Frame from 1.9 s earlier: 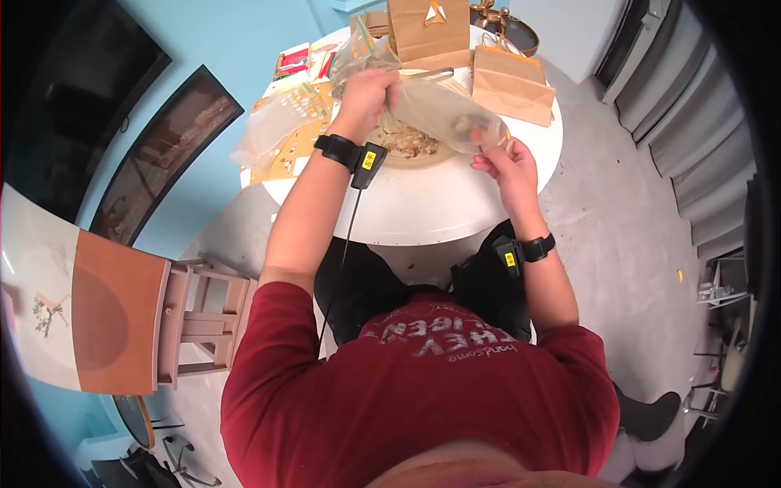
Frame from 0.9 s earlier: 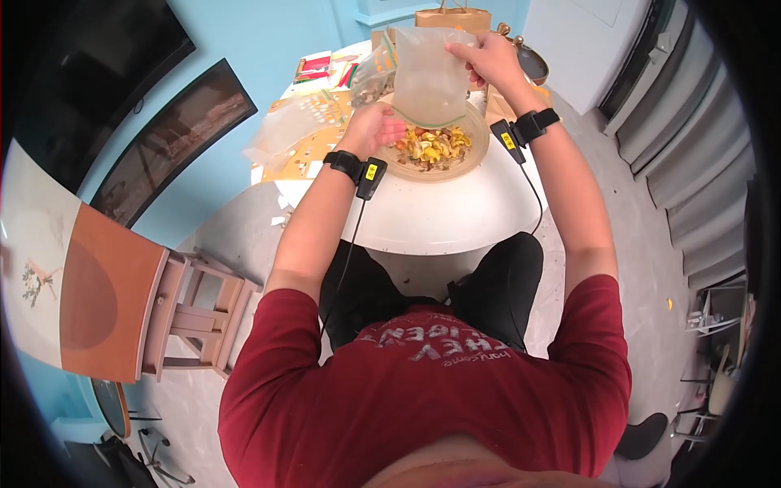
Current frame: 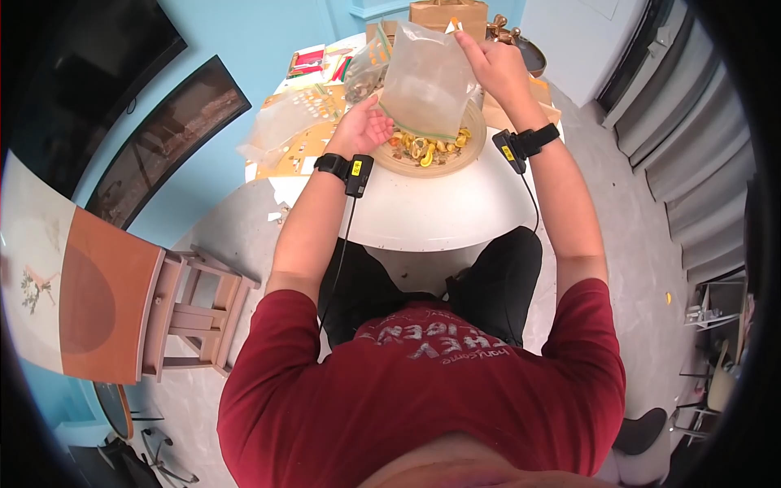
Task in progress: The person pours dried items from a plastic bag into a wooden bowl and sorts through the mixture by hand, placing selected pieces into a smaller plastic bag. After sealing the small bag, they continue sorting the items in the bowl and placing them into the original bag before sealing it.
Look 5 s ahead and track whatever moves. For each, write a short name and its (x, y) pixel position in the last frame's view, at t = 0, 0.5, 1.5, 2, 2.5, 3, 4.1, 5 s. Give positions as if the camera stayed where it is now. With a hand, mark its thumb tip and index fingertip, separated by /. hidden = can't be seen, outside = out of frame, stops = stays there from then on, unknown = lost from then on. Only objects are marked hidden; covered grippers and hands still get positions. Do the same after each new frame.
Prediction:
clear zip bag with green seal: (427, 81) (432, 99) (302, 99) (317, 87) (313, 109) (300, 116) stops
zip bag with orange dots: (365, 67) (365, 67) (365, 67) (365, 67) (365, 67) (375, 57) (342, 98) (465, 247)
left hand: (374, 96)/(383, 109) (365, 90)/(371, 97) (279, 92)/(276, 88) (309, 79)/(304, 60) (327, 116)/(341, 93) (390, 81)/(370, 68) (292, 55)/(322, 51) (482, 205)/(463, 225)
right hand: (456, 38)/(475, 64) (492, 79)/(492, 88) (490, 187)/(487, 185) (495, 183)/(491, 182) (498, 182)/(495, 181) (499, 182)/(496, 181) (493, 183)/(491, 188) (458, 163)/(455, 202)

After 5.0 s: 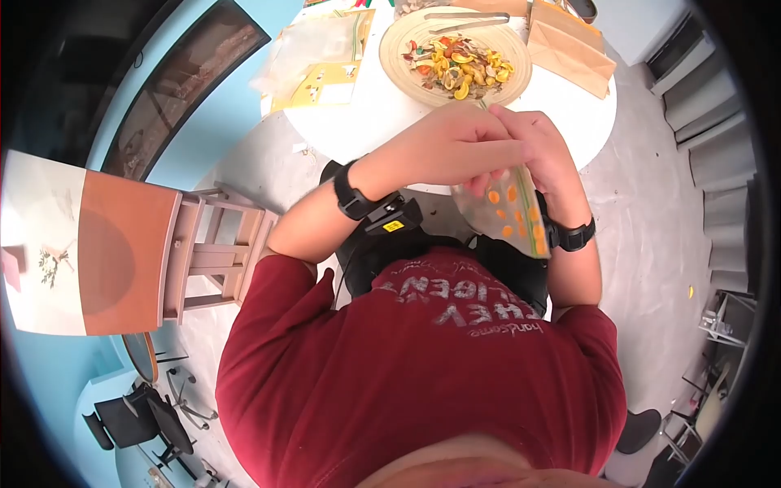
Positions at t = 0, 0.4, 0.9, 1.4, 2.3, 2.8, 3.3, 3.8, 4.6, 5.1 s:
zip bag with orange dots: (498, 201) (486, 189) (431, 131) (431, 134) (431, 138) (438, 138) (445, 143) (435, 128) (463, 116) (521, 54)
left hand: (523, 158)/(497, 179) (505, 153)/(463, 157) (433, 103)/(409, 118) (443, 68)/(418, 79) (446, 67)/(436, 87) (444, 84)/(452, 102) (453, 98)/(454, 121) (371, 96)/(367, 107) (460, 59)/(431, 68) (462, 8)/outside
right hand: (496, 101)/(490, 147) (488, 108)/(479, 125) (452, 63)/(425, 73) (401, 169)/(408, 146) (436, 109)/(460, 107) (444, 100)/(462, 108) (453, 111)/(468, 123) (502, 101)/(509, 113) (516, 108)/(493, 125) (579, 83)/(545, 62)

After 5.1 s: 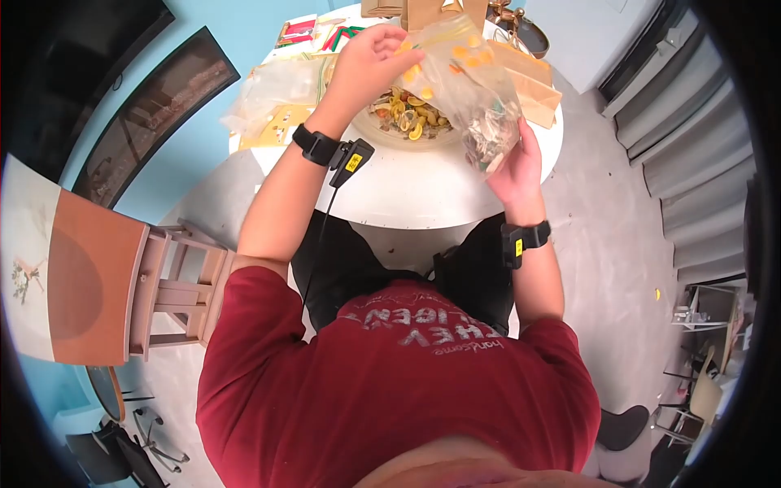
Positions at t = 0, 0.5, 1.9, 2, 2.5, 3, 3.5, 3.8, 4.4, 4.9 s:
zip bag with orange dots: (470, 95) (446, 65) (420, 32) (413, 23) (415, 21) (413, 38) (400, 31) (352, 27) (321, 81) (332, 75)
left hand: (419, 57)/(408, 35) (408, 95)/(408, 76) (403, 100)/(383, 80) (402, 99)/(381, 78) (391, 80)/(385, 80) (386, 68)/(392, 76) (360, 53)/(360, 49) (300, 39)/(307, 39) (300, 77)/(294, 93) (296, 68)/(291, 87)
right hand: (522, 116)/(492, 101) (469, 50)/(477, 59) (432, 5)/outside outside outside (471, 12)/(470, 8) (479, 34)/(466, 37) (440, 52)/(442, 40) (417, 86)/(418, 74) (375, 69)/(364, 51)

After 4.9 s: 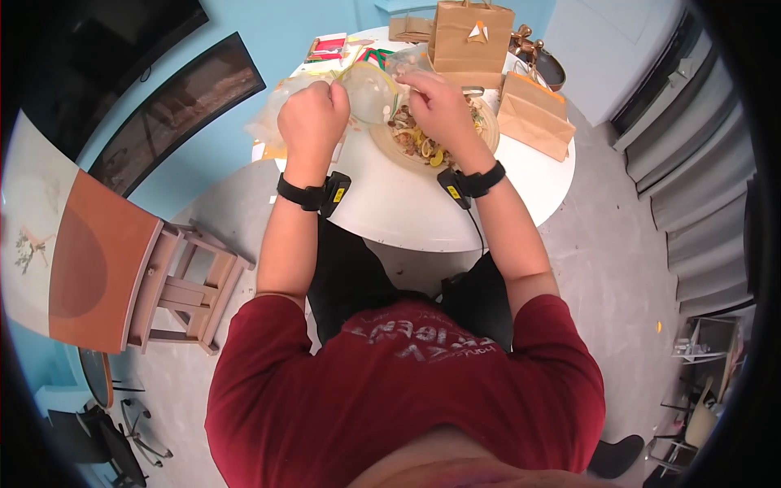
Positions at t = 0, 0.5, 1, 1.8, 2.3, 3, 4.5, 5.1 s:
zip bag with orange dots: (367, 95) (360, 100) (354, 94) (363, 119) (356, 108) (370, 82) (382, 95) (374, 90)
left hand: (334, 84)/(327, 101) (322, 87)/(317, 102) (317, 87)/(311, 105) (338, 109)/(330, 107) (321, 100)/(317, 106) (346, 82)/(341, 85) (370, 88)/(366, 82) (357, 81)/(357, 81)
right hand: (408, 94)/(399, 75) (422, 100)/(408, 81) (459, 113)/(449, 100) (450, 88)/(452, 85) (390, 93)/(379, 86) (473, 98)/(465, 94) (466, 119)/(468, 117) (404, 83)/(405, 76)

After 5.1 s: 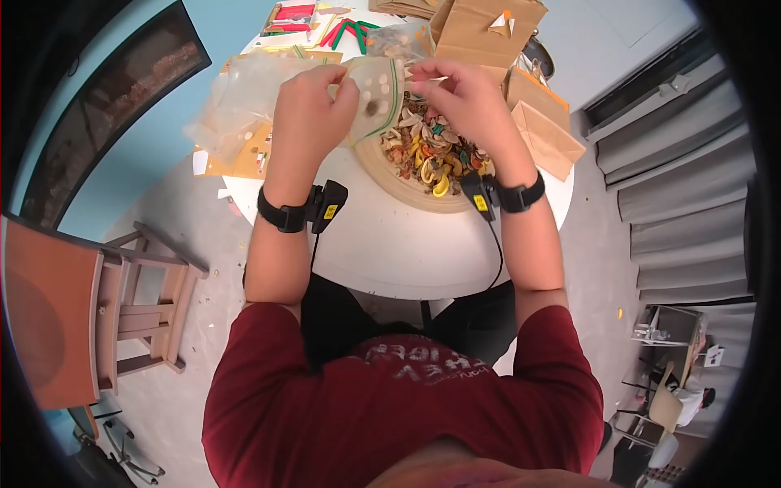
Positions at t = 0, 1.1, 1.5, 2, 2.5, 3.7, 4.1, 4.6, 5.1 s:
zip bag with orange dots: (372, 96) (366, 101) (368, 100) (367, 100) (359, 95) (362, 99) (346, 88) stops
left hand: (348, 82)/(346, 78) (353, 80)/(348, 75) (342, 76)/(341, 76) (344, 75)/(337, 70) (327, 70)/(325, 67) (341, 74)/(336, 70) (306, 65)/(305, 62) stops
right hand: (419, 90)/(418, 77) (427, 81)/(433, 76) (434, 117)/(428, 109) (429, 93)/(432, 91) (413, 121)/(406, 104) (399, 86)/(387, 72) (413, 109)/(399, 98) (409, 124)/(391, 107) (403, 119)/(392, 110)

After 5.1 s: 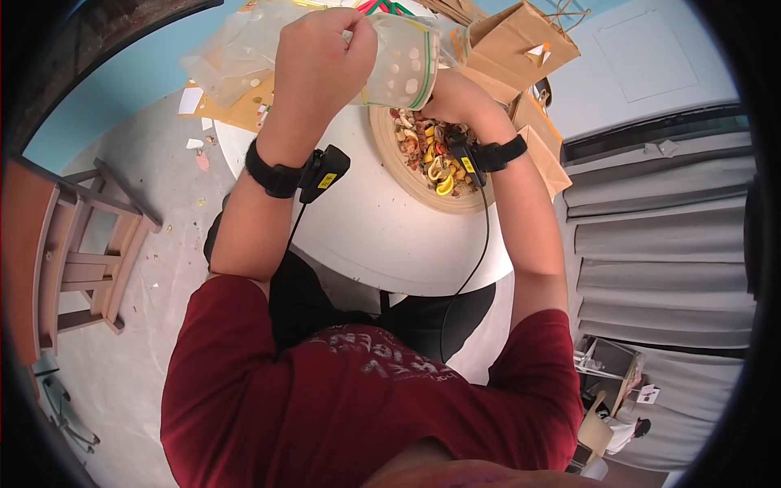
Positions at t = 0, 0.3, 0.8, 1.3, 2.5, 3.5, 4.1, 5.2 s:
zip bag with orange dots: (397, 63) (396, 63) (401, 69) (394, 60) (376, 52) stops
left hand: (367, 25)/(361, 24) (365, 24)/(360, 23) (376, 31)/(372, 30) (359, 19)/(356, 17) (338, 14)/(334, 13) stops
right hand: (422, 111)/(413, 98) (432, 109)/(426, 97) (475, 65)/(466, 44) (444, 77)/(444, 67) (431, 102)/(423, 87) (413, 109)/(405, 92) (414, 105)/(408, 96) (413, 107)/(411, 89)

